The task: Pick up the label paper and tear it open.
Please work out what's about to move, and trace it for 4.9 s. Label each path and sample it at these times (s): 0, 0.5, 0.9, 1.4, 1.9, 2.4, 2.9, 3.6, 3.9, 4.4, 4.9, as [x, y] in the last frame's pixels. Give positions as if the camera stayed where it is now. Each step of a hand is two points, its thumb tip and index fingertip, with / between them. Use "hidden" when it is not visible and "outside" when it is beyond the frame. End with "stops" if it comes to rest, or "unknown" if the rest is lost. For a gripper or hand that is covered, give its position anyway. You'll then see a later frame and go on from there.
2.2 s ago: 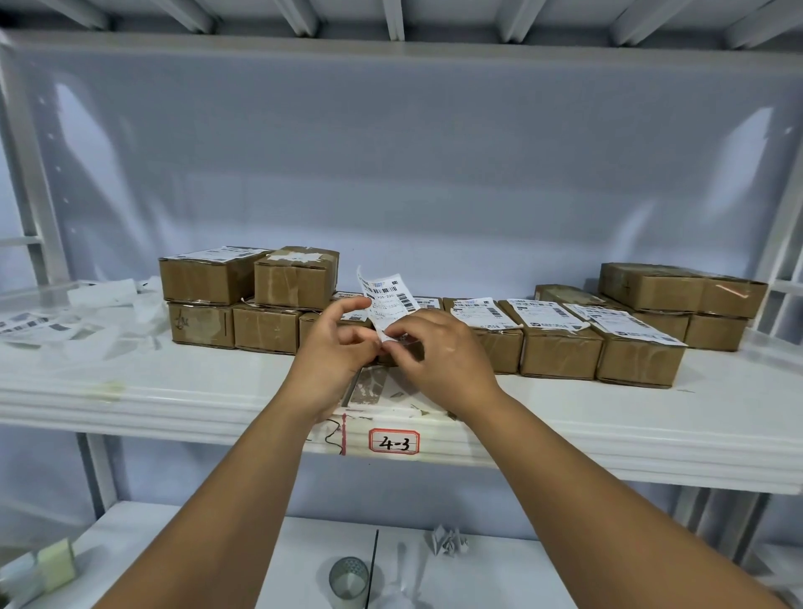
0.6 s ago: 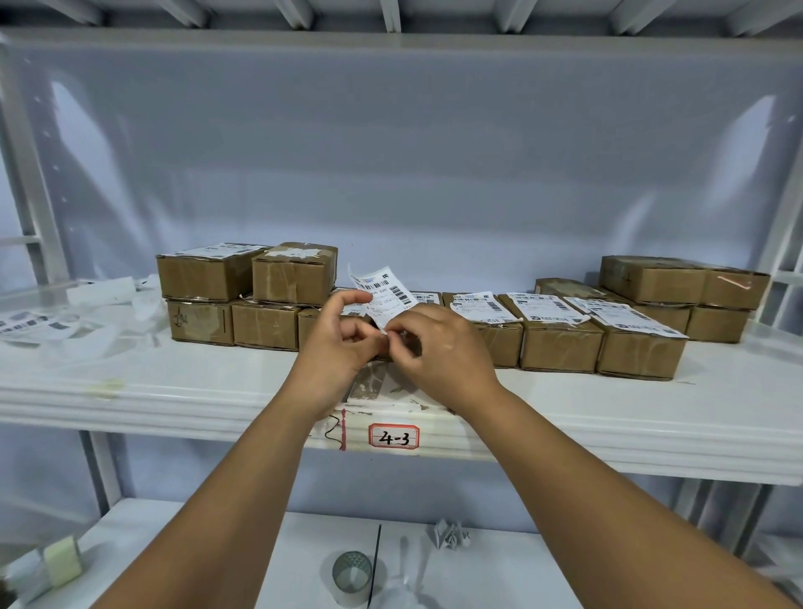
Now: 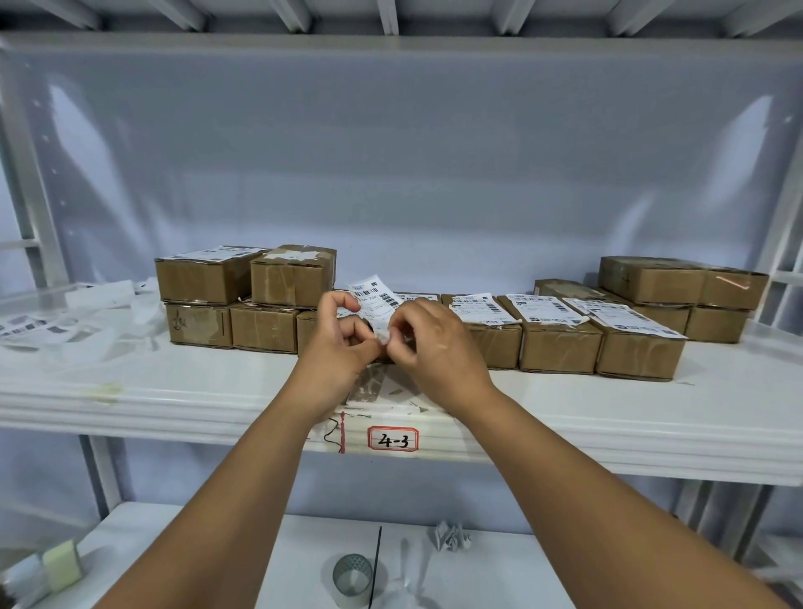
white printed shipping label: [375, 303] [377, 295] [383, 298] [393, 290] [386, 307] [402, 297] [401, 305] [399, 296] [395, 298] [390, 305] [386, 309]
left hand: [383, 338]/[363, 309] [377, 343]/[361, 315] [387, 314]/[379, 320] [375, 320]/[381, 336] [357, 308]/[371, 329] [395, 328]/[402, 331] [386, 329]/[401, 331] [374, 316]/[388, 325] [392, 322]/[402, 324] [376, 318]/[395, 321] [366, 312]/[383, 319]
right hand: [396, 327]/[398, 334] [375, 326]/[399, 337] [390, 323]/[399, 336] [388, 320]/[401, 334] [402, 307]/[409, 324] [399, 314]/[403, 329] [406, 311]/[408, 333] [372, 339]/[394, 349] [387, 329]/[390, 350] [388, 325]/[401, 352] [395, 327]/[416, 354]

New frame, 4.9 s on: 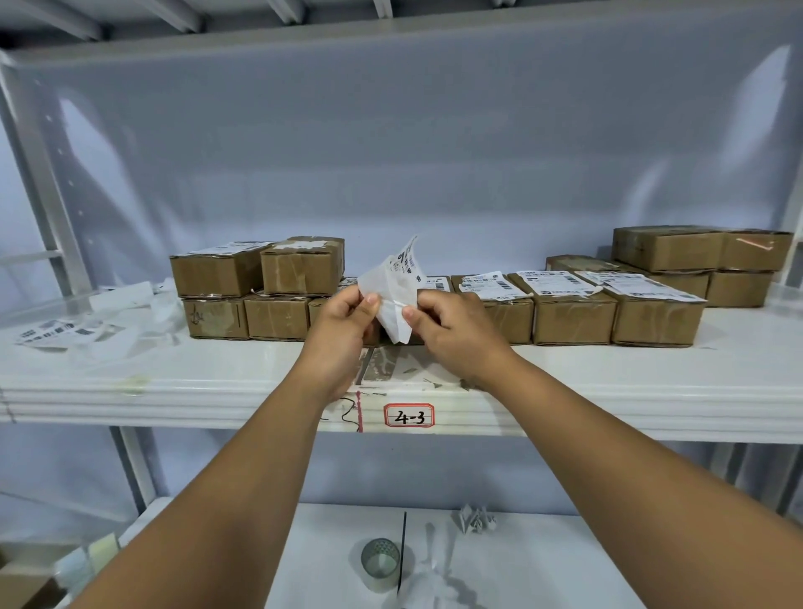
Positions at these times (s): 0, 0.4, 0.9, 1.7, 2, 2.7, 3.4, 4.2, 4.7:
white printed shipping label: [395, 289] [404, 286] [399, 291] [389, 294] [393, 298] [401, 292] [409, 300] [427, 321] [416, 320]
left hand: [375, 294]/[393, 299] [392, 305]/[403, 313] [368, 296]/[372, 311] [396, 293]/[395, 281] [403, 301]/[401, 292] [374, 260]/[381, 293] [385, 267]/[400, 281] [387, 288]/[395, 302] [362, 285]/[373, 314]
right hand: [405, 306]/[427, 331] [406, 298]/[405, 319] [410, 299]/[414, 324] [388, 316]/[389, 305] [394, 301]/[414, 324] [398, 273]/[394, 305] [426, 277]/[420, 307] [447, 304]/[459, 333] [432, 296]/[426, 315]

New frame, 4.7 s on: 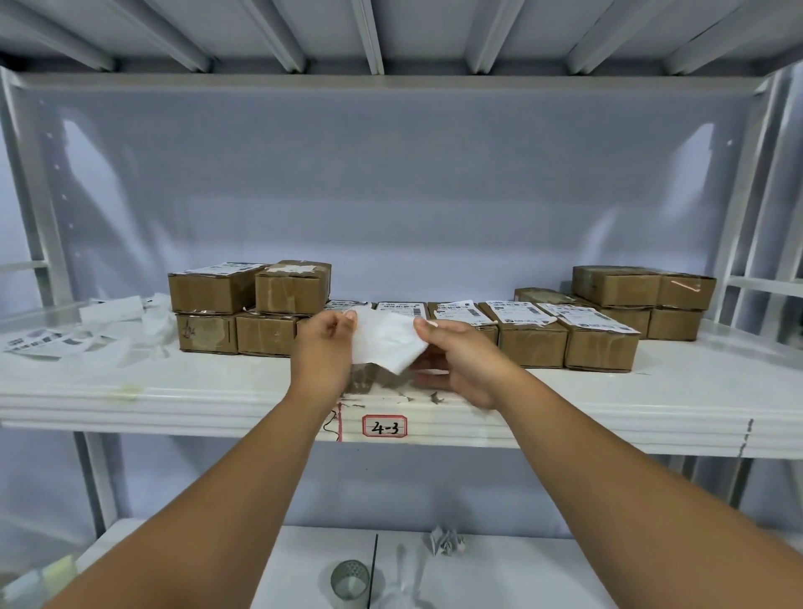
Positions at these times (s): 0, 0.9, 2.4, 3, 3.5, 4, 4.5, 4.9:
white printed shipping label: [394, 340] [411, 339] [408, 343] [411, 342] [408, 344] [397, 347] [393, 348] [402, 339]
translucent white label backing paper: hidden hidden [378, 344] [368, 340] [346, 344] [329, 347] [303, 341] [304, 340]
left hand: [348, 308]/[356, 334] [364, 313]/[372, 342] [358, 314]/[365, 330] [335, 317]/[342, 335] [311, 315]/[322, 334] [291, 313]/[299, 334] [264, 317]/[268, 338] [248, 319]/[256, 328]
right hand: [408, 320]/[402, 337] [407, 338]/[401, 339] [411, 329]/[412, 348] [417, 330]/[422, 351] [414, 331]/[414, 345] [408, 337]/[417, 355] [408, 339]/[417, 358] [431, 323]/[434, 329]

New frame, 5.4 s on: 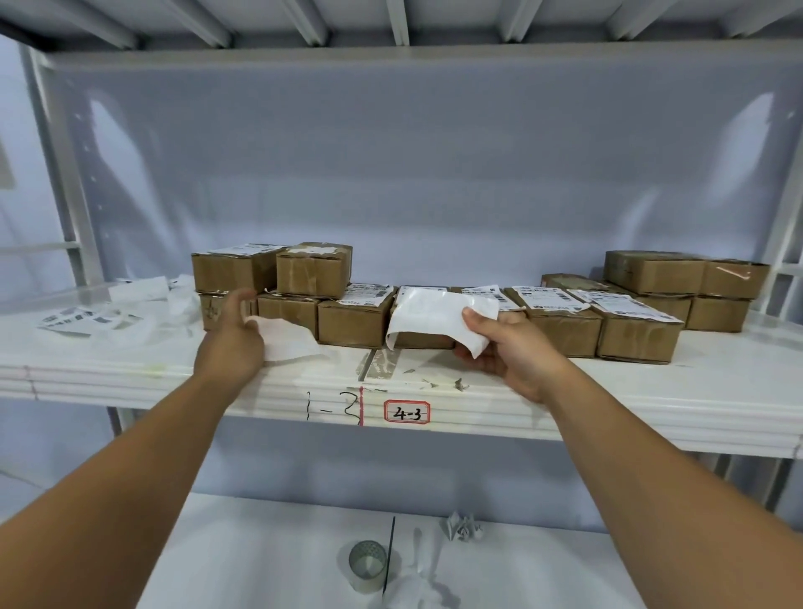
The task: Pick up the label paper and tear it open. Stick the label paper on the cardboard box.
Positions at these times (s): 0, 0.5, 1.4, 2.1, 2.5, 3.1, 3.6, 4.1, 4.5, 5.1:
white printed shipping label: [442, 318] [341, 290] [258, 273] [255, 297] [291, 284] [316, 275] [329, 244] [316, 266] [341, 271] [319, 210]
translucent white label backing paper: [286, 340] [245, 336] [144, 329] stops
left hand: [242, 323]/[255, 297] [238, 308]/[224, 306] [187, 293]/[146, 255] [204, 276]/[193, 261] [237, 270]/[218, 266] [245, 269]/[262, 243] [282, 203]/[325, 237] [295, 283]/[312, 269] [324, 288]/[338, 254] [290, 225]/[299, 217]
right hand: [458, 312]/[453, 321] [358, 283]/[353, 284] [277, 274]/[242, 317] [279, 292]/[275, 293] [332, 261]/[321, 277] [344, 294]/[348, 283] [353, 282]/[343, 271] [311, 318]/[310, 304] [368, 280]/[353, 265] [337, 231]/[335, 203]

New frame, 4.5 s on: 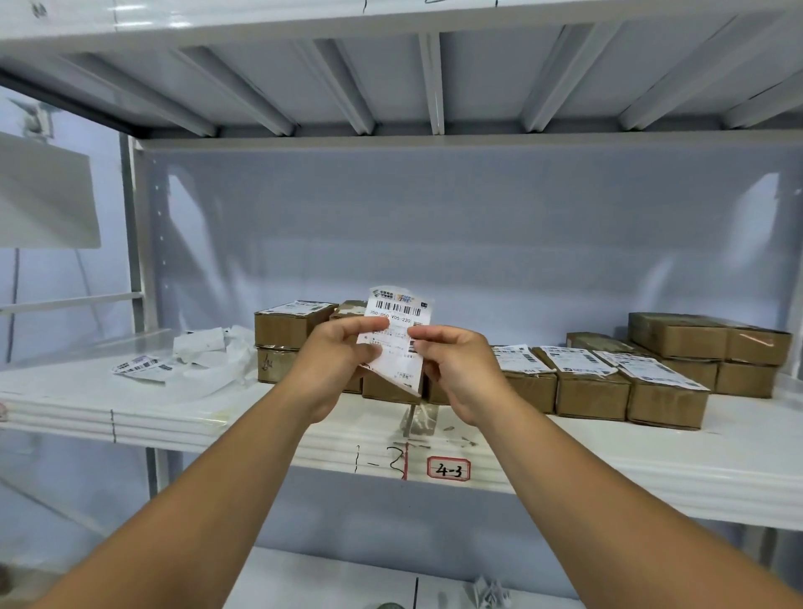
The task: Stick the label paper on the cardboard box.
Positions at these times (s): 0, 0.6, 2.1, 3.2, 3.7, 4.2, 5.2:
white printed shipping label: [394, 338] [369, 279] [365, 308] [372, 321] [361, 315] [369, 313] [363, 307]
left hand: [379, 352]/[392, 324] [342, 290]/[349, 282] [352, 309]/[358, 316] [350, 311]/[353, 325] [359, 317]/[356, 320] [343, 312]/[349, 296] [308, 301]/[308, 316]
right hand: [416, 345]/[404, 333] [382, 296]/[380, 270] [368, 314]/[363, 309] [356, 316]/[344, 314] [362, 312]/[367, 304] [358, 306]/[371, 308] [349, 332]/[367, 299]

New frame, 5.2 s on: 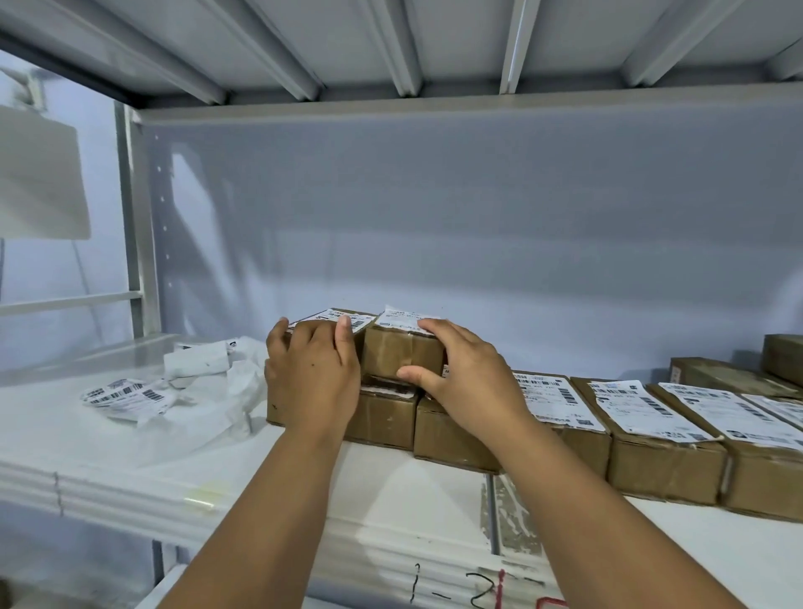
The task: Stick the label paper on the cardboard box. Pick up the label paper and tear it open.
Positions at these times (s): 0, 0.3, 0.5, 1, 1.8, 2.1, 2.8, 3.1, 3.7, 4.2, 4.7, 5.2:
small plain taped cardboard box: [785, 357] [785, 357] [785, 357] [785, 357] [785, 357] outside outside outside [681, 329] [498, 349] [480, 369] [480, 369]
left hand: [338, 319]/[334, 334] [341, 319]/[335, 330] [340, 320]/[336, 332] [425, 333]/[430, 323] outside/[784, 392] outside/[788, 428] outside/[780, 436] outside/[792, 433] [579, 392]/[572, 379] [418, 397]/[423, 385] [290, 408]/[295, 393] [142, 417]/[140, 385]
right hand: [395, 365]/[418, 314] [386, 367]/[403, 323] [391, 368]/[403, 325] [445, 339]/[444, 313] outside outside outside outside [658, 347]/[672, 298] [463, 363]/[503, 327] [353, 415]/[333, 383] [169, 434]/[162, 397]

